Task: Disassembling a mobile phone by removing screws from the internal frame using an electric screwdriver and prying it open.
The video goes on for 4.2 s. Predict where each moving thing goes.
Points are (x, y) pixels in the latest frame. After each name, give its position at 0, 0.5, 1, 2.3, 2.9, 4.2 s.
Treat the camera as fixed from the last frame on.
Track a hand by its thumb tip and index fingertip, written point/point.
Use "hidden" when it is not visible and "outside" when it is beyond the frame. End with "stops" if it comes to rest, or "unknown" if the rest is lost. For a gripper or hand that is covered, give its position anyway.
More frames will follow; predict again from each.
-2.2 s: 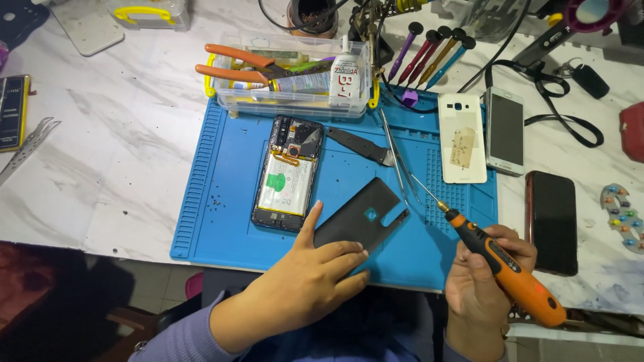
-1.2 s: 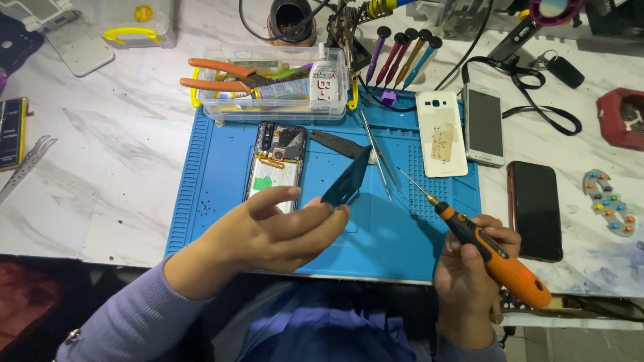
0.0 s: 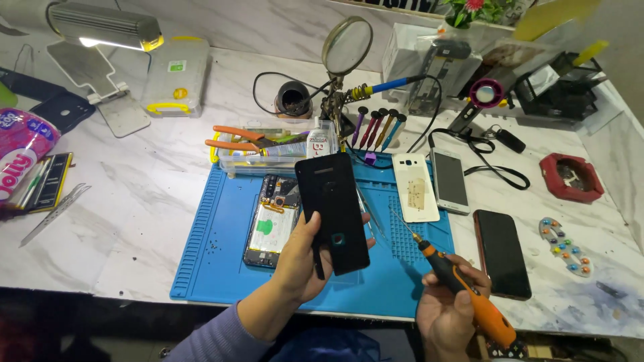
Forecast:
black phone back cover: (332, 214) (329, 232) (322, 229) (317, 227) (306, 225) (304, 224)
orange and black electric screwdriver: (465, 293) (421, 324) (372, 346) (361, 350) stops
left hand: (317, 215)/(334, 198) (306, 223)/(341, 209) (291, 220)/(337, 210) (280, 224)/(337, 212) (270, 226)/(324, 208) (270, 226)/(320, 208)
right hand: (460, 290)/(466, 271) (411, 327)/(422, 310) (366, 361)/(375, 347) (358, 360)/(365, 349) (358, 361)/(365, 351) outside/(363, 352)

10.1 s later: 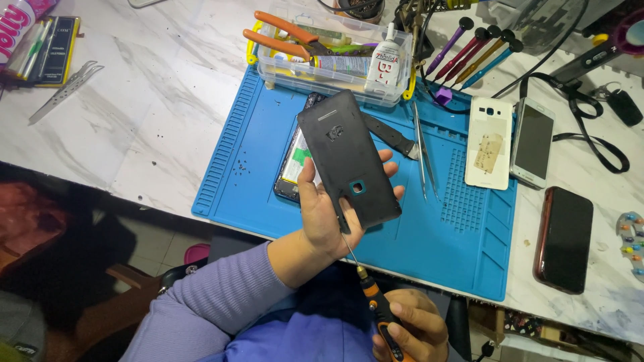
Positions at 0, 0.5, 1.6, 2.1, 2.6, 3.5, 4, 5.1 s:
black phone back cover: (348, 160) (353, 162) (356, 164) (395, 176) (418, 210) (413, 210) stops
orange and black electric screwdriver: (386, 321) (386, 317) (389, 314) (476, 306) (489, 285) (484, 284) (483, 285) (478, 289)
left hand: (308, 158)/(374, 146) (313, 159)/(377, 147) (316, 156)/(381, 147) (362, 167)/(419, 173) (393, 192)/(440, 218) (389, 189)/(438, 217) stops
right hand: (377, 334)/(391, 328) (377, 328)/(392, 323) (379, 324)/(394, 319) (476, 307)/(468, 287) (477, 280)/(471, 265) (471, 279)/(466, 267) (468, 281)/(464, 268) (464, 283)/(459, 271)

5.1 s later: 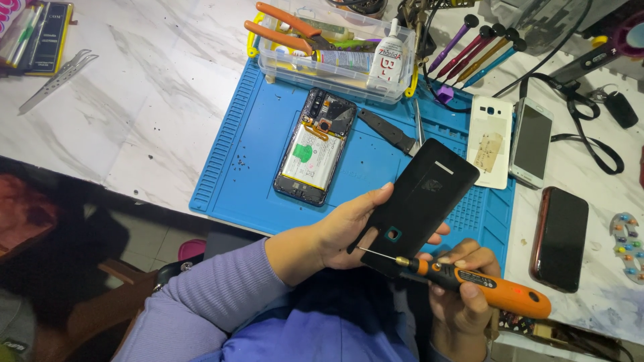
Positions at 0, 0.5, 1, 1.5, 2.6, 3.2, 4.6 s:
black phone back cover: (416, 206) (415, 205) (415, 204) (416, 204) (415, 203) (415, 203) (283, 143)
orange and black electric screwdriver: (480, 287) (480, 286) (479, 286) (480, 285) (478, 285) (477, 285) (523, 280)
left hand: (390, 185)/(440, 212) (389, 184)/(439, 210) (389, 184)/(439, 209) (388, 181)/(441, 213) (387, 182)/(438, 213) (387, 181)/(441, 210) (268, 167)/(258, 136)
right hand: (465, 281)/(461, 269) (466, 282)/(461, 268) (464, 283)/(459, 269) (468, 281)/(462, 266) (466, 282)/(461, 267) (465, 283)/(460, 268) (535, 280)/(519, 268)

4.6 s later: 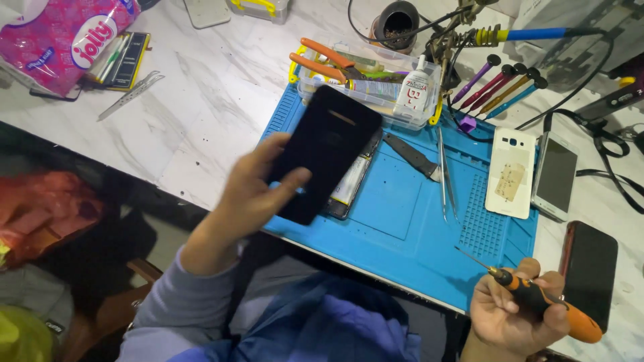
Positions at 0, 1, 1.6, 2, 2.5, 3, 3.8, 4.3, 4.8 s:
black phone back cover: (322, 154) (372, 61) (358, 69) (354, 64) stops
orange and black electric screwdriver: (544, 303) (551, 308) (547, 307) (529, 310) (523, 285) (507, 250) (474, 262) (452, 273) (425, 301)
left hand: (307, 174)/(300, 146) (349, 38)/(360, 56) (342, 75)/(354, 61) (354, 178)/(410, 172) (399, 231)/(403, 202) (381, 227)/(380, 200) (358, 209)/(352, 178) (379, 214)/(376, 172) (390, 248)/(393, 241)
right hand: (556, 303)/(541, 290) (557, 308)/(542, 291) (547, 305)/(534, 288) (514, 306)/(515, 288) (510, 314)/(528, 264) (512, 289)/(507, 226) (464, 304)/(490, 235) (451, 317)/(459, 246) (419, 325)/(416, 274)

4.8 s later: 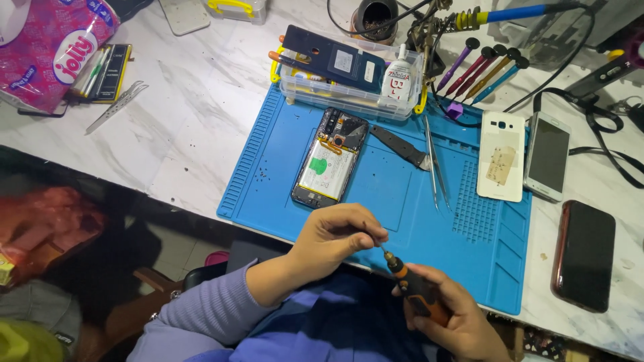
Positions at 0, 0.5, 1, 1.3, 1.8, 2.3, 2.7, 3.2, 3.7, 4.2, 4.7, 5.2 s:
orange and black electric screwdriver: (418, 292) (388, 323) (367, 257) (377, 284) (387, 278) (387, 267) (385, 265) (385, 265) (386, 265) (384, 268) (392, 293) (383, 286)
black-handled scraper blade: (401, 148) (401, 148) (401, 148) (401, 142) (426, 150) (419, 187) (402, 201) (418, 181) (407, 195) (399, 202) (390, 207) (440, 175)
left hand: (372, 241)/(376, 234) (295, 239)/(299, 249) (373, 244)/(383, 201) (386, 251)/(399, 235) (390, 241)/(399, 236) (390, 240)/(404, 229) (387, 244)/(399, 235) (386, 245)/(397, 236) (389, 246)/(394, 238) (390, 250)/(394, 242) (396, 277)/(396, 268) (396, 265)/(389, 261)
right hand: (412, 316)/(407, 265) (388, 340)/(374, 293) (375, 292)/(385, 232) (419, 182)/(417, 162) (417, 157)/(414, 148) (397, 189)/(392, 177) (388, 189)/(384, 184) (395, 187)/(390, 177) (391, 185)/(385, 183) (391, 184)/(382, 181) (383, 185)/(380, 180) (413, 178)/(409, 170)

